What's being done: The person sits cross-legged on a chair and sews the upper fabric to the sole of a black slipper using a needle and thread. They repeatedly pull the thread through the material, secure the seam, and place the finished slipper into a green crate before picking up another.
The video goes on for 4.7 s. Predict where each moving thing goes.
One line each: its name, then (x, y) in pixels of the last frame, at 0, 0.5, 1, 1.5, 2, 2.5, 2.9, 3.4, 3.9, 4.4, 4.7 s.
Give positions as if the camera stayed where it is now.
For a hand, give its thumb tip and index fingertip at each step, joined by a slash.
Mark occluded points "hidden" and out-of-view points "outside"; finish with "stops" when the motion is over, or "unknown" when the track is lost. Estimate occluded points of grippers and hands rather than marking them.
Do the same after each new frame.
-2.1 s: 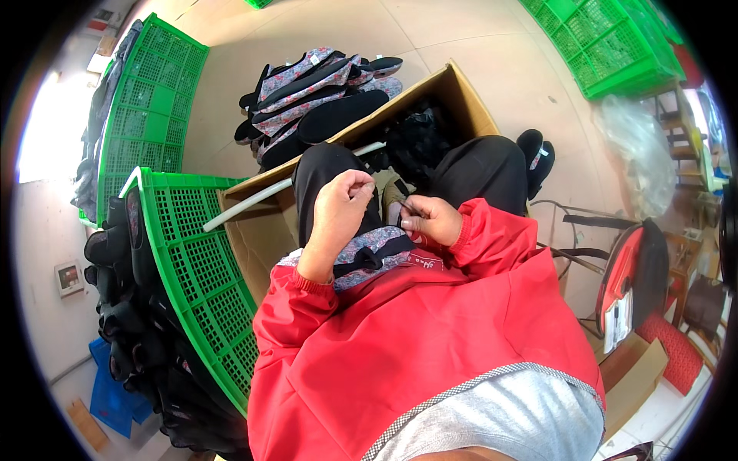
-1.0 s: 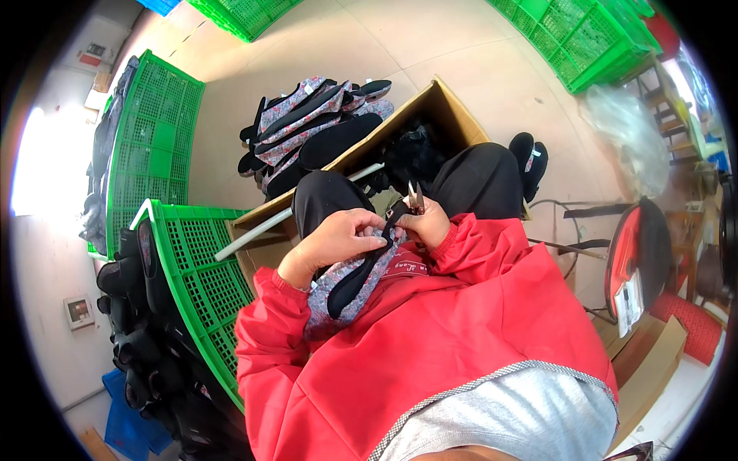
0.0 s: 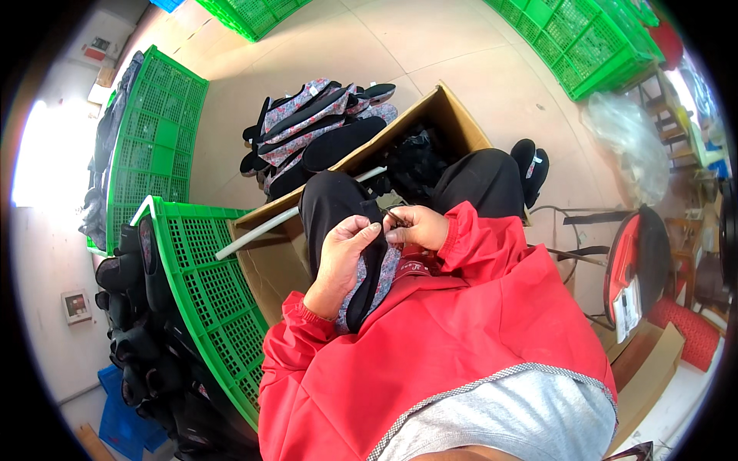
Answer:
small metal thread snips: (395, 218) (398, 202) (405, 173) (408, 229) (395, 219) (392, 218) (392, 218) (393, 217) (394, 213) (404, 224) (394, 229)
left hand: (375, 226)/(372, 227) (374, 226)/(371, 226) (383, 227)/(380, 230) (378, 212)/(382, 215) (383, 207)/(385, 208) (387, 203)/(386, 209) (388, 204)/(390, 206) (390, 203)/(391, 207) (389, 195)/(387, 203) (363, 239)/(374, 218) (360, 243)/(363, 231)
right hand: (387, 235)/(386, 235) (384, 219)/(388, 220) (387, 188)/(386, 192) (413, 225)/(415, 228) (396, 222)/(404, 226) (392, 220)/(399, 225) (393, 221)/(401, 225) (394, 220)/(401, 225) (400, 212)/(402, 218) (413, 225)/(407, 232) (402, 230)/(396, 234)

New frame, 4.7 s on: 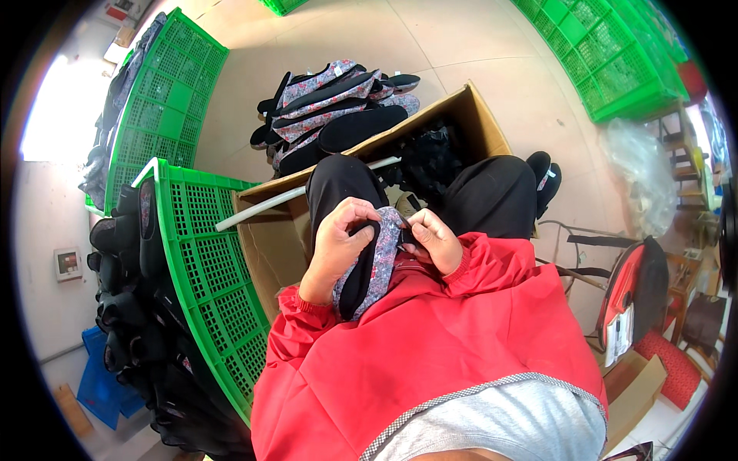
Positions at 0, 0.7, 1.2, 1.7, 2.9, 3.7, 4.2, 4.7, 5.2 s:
black slipper with floral lining: (370, 265) (375, 264) (377, 260) (372, 255) (364, 276) (363, 269) (309, 243) (334, 219) (355, 235)
small metal thread snips: (406, 222) (392, 227) (415, 206) (386, 199) (387, 222) (372, 217) (389, 224) (408, 205) (398, 203)
left hand: (370, 232)/(375, 220) (375, 228)/(374, 219) (373, 232)/(367, 209) (360, 225)/(352, 223) (350, 251)/(350, 237) (324, 246)/(365, 238) (249, 243)/(268, 214) (252, 242)/(247, 234) (346, 225)/(343, 214)
right hand: (415, 224)/(407, 228) (396, 235)/(399, 229) (410, 216)/(410, 211) (380, 224)/(391, 193) (395, 243)/(363, 219) (368, 245)/(353, 225) (383, 241)/(368, 226) (387, 217)/(387, 207) (386, 242)/(386, 221)

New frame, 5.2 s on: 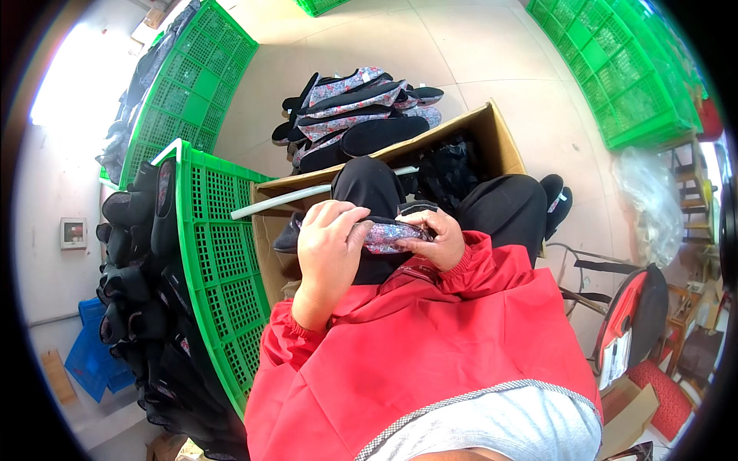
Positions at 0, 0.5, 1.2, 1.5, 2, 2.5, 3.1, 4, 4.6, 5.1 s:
black slipper with floral lining: (371, 235) (382, 240) (383, 246) (381, 250) (385, 245) (379, 230) (370, 213) (386, 248) (390, 255) (387, 254)
small metal thread snips: (415, 209) (411, 213) (407, 224) (404, 230) (422, 224) (438, 223) (443, 199) (437, 208) (457, 187) (460, 192)
left hand: (365, 224)/(363, 213) (387, 223)/(384, 221) (390, 212)/(384, 211) (394, 208)/(388, 208) (393, 192)/(386, 193) (376, 165)/(381, 149) (377, 239)/(391, 212) (378, 251)/(375, 228) (384, 255)/(381, 235) (382, 258)/(378, 238)
right hand: (400, 245)/(402, 225) (398, 252)/(398, 229) (420, 224)/(412, 222) (412, 235)/(407, 229) (419, 255)/(409, 223) (419, 237)/(415, 225) (436, 200)/(421, 206) (420, 217)/(416, 206) (438, 192)/(438, 195) (443, 195)/(446, 184)

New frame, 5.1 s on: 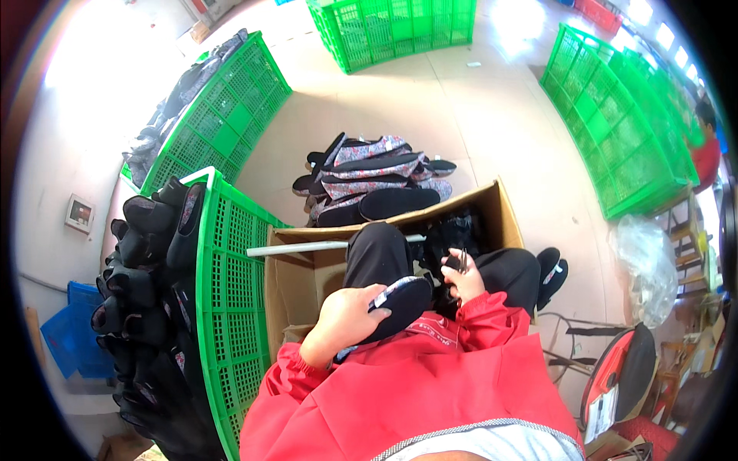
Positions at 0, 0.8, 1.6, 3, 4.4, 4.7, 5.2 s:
black slipper with floral lining: (392, 309) (425, 233) (433, 284) (383, 257) (374, 259) (366, 260) (370, 265)
small metal thread snips: (462, 262) hidden hidden hidden (399, 252) (393, 257) (401, 261)
left hand: (388, 312)/(386, 294) (441, 286)/(455, 260) (424, 270)/(425, 279) (374, 283)/(368, 281) (356, 278)/(350, 280) (346, 272)/(340, 273) (349, 275)/(350, 261)
right hand: (447, 263)/(450, 253) (489, 245)/(482, 233) (446, 303)/(446, 282) (375, 248)/(380, 248) (383, 255)/(388, 246) (372, 267)/(382, 248) (375, 276)/(385, 253)

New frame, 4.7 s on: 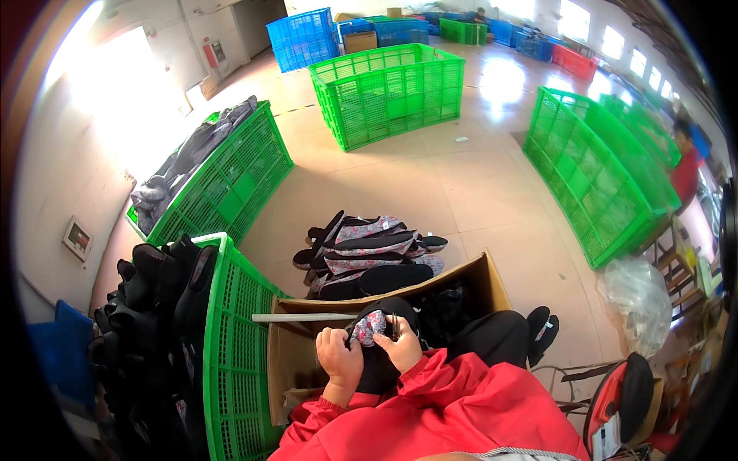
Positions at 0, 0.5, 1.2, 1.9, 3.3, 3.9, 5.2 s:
black slipper with floral lining: (369, 328) (372, 333) (389, 324) (389, 325) (372, 354) (368, 362) (398, 344)
small metal thread snips: (393, 326) (401, 330) (416, 320) (415, 327) (426, 334) (405, 350) hidden
left hand: (351, 339)/(346, 340) (354, 342)/(355, 329) (390, 340)/(385, 323) (382, 337)/(379, 326) (324, 326)/(332, 306) (324, 329)/(319, 320) (358, 348)/(343, 329)
right hand: (375, 335)/(384, 318) (377, 343)/(386, 322) (397, 332)/(399, 316) (408, 337)/(417, 334) (408, 353)/(418, 348) (409, 359)/(400, 347) (444, 329)/(432, 330)

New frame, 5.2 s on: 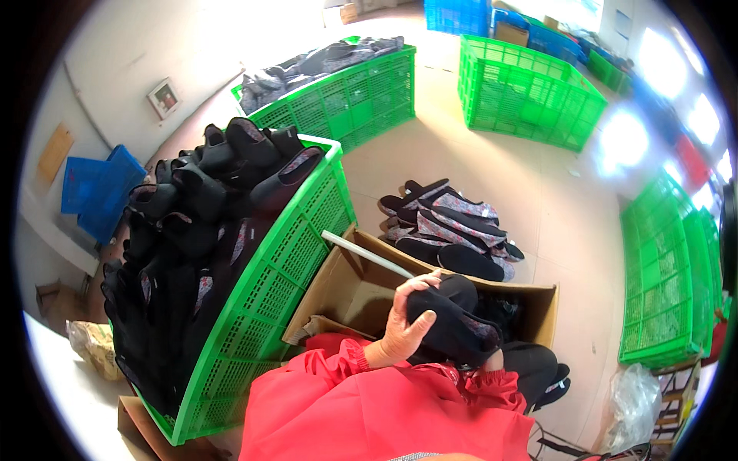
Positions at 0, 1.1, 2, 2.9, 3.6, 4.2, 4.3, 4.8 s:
black slipper with floral lining: (452, 325) (158, 184) hidden hidden hidden hidden hidden hidden
black slipper with floral lining: (470, 263) (470, 263) (470, 263) (472, 262) (442, 334) (412, 351) (411, 352) (421, 355)
small metal thread snips: hidden (484, 351) (493, 347) (486, 348) (502, 331) (471, 345) (464, 350) (472, 343)
left hand: (432, 312)/(426, 287) (180, 232)/(184, 227) (334, 252)/(332, 240) (456, 257)/(452, 246) (403, 363)/(411, 365) (395, 339)/(408, 338) (419, 334)/(431, 326) (440, 349)/(450, 337)
right hand: (489, 333)/(478, 328) (488, 341)/(484, 337) (481, 346)/(477, 342) (474, 348)/(471, 344) (496, 324)/(489, 320) (454, 346)/(460, 331) (447, 352)/(453, 334) (461, 351)/(457, 338)

